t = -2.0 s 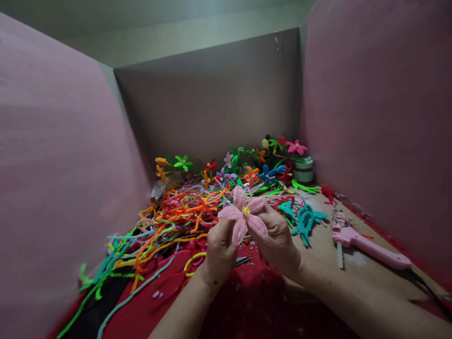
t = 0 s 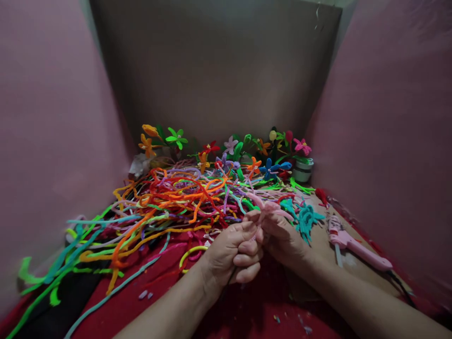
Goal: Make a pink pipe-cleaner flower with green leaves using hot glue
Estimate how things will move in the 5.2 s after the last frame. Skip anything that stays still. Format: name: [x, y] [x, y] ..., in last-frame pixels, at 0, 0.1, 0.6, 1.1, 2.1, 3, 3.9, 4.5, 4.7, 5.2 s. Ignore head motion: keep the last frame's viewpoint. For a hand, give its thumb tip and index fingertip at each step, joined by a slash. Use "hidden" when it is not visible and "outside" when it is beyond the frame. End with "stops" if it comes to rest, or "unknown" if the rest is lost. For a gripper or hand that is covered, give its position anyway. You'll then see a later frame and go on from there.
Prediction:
left hand: [260, 229]/[260, 238] [259, 226]/[262, 235] [255, 228]/[254, 242] [257, 220]/[257, 233] [249, 230]/[252, 234] [256, 224]/[257, 234] [256, 223]/[252, 236] [255, 222]/[254, 232] [255, 224]/[254, 237] [258, 227]/[258, 234]

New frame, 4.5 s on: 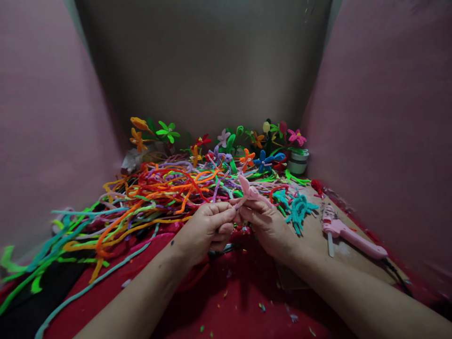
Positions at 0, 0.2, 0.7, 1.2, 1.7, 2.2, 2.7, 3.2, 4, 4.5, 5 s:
left hand: [238, 208]/[237, 219] [237, 210]/[236, 223] [241, 214]/[241, 221] [240, 210]/[238, 223] [234, 205]/[238, 217] [237, 210]/[239, 220] [239, 217]/[239, 221] [239, 209]/[236, 223] [241, 219]/[242, 224] [241, 210]/[239, 223] [236, 213]/[237, 224]
right hand: [241, 208]/[238, 213] [242, 209]/[238, 210] [242, 208]/[244, 207] [239, 210]/[233, 203] [242, 205]/[237, 210] [240, 210]/[236, 208] [241, 208]/[236, 209] [242, 208]/[241, 207] [241, 208]/[242, 207] [241, 209]/[236, 214] [240, 211]/[233, 204]

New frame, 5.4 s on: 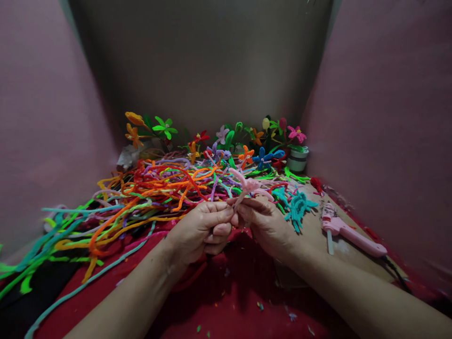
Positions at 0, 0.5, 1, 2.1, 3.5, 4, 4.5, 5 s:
right hand: [239, 209]/[231, 203] [240, 205]/[239, 205] [241, 206]/[239, 207] [238, 206]/[234, 206] [240, 208]/[241, 204] [239, 209]/[240, 198] [239, 208]/[236, 201] [241, 209]/[239, 204]

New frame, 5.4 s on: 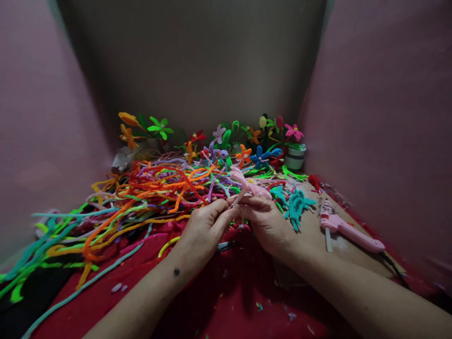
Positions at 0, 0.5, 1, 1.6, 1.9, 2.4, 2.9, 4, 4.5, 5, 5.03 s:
pink pipe-cleaner flower: [246, 186] [249, 190] [242, 207] [245, 201] [241, 203] [242, 202] [242, 200] [252, 182] [249, 186] [247, 189] [247, 189]
left hand: [241, 209]/[235, 224] [237, 212]/[233, 225] [232, 224]/[232, 229] [225, 210]/[230, 213] [237, 210]/[225, 239] [241, 214]/[238, 231] [225, 201]/[221, 230] [244, 218]/[240, 202] [238, 219]/[233, 203] [229, 219]/[234, 203] [229, 220]/[233, 203]
right hand: [236, 208]/[235, 202] [237, 208]/[230, 209] [237, 216]/[240, 229] [245, 210]/[236, 211] [241, 215]/[231, 209] [242, 215]/[238, 222] [243, 212]/[235, 216] [243, 200]/[241, 199] [241, 204]/[242, 198] [239, 206]/[240, 202] [239, 206]/[240, 202]

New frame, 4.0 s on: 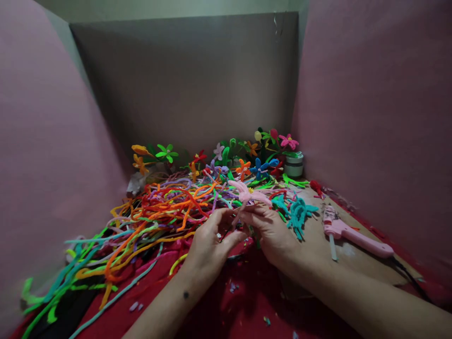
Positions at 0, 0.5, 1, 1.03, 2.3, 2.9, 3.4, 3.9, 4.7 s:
left hand: [243, 231]/[239, 216] [239, 233]/[234, 217] [231, 233]/[235, 217] [231, 233]/[234, 217] [232, 220]/[237, 232] [235, 228]/[237, 232] [229, 228]/[235, 233] [234, 226]/[234, 241] [226, 234]/[238, 227]
right hand: [240, 214]/[239, 214] [239, 218]/[241, 212] [238, 220]/[239, 216] [238, 220]/[239, 216] [235, 222]/[227, 213] [236, 220]/[232, 222] [231, 225]/[225, 221] [233, 229]/[229, 222] [236, 224]/[238, 222]

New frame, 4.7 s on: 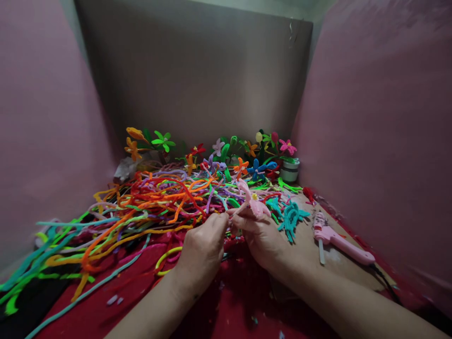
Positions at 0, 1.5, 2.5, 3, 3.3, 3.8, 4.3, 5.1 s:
pink pipe-cleaner flower: [251, 201] [248, 197] [246, 193] [251, 197] [249, 197] [246, 196] [247, 195] [243, 191]
left hand: [222, 230]/[234, 224] [234, 224]/[234, 225] [234, 217]/[232, 229] [234, 222]/[234, 235] [229, 224]/[232, 230] [230, 226]/[230, 237] [236, 229]/[236, 230] [232, 220]/[228, 235]
right hand: [235, 220]/[237, 219] [235, 220]/[235, 214] [234, 218]/[228, 210] [236, 217]/[233, 215] [235, 217]/[232, 218] [234, 223]/[226, 214] [236, 217]/[234, 213] [234, 220]/[227, 212]

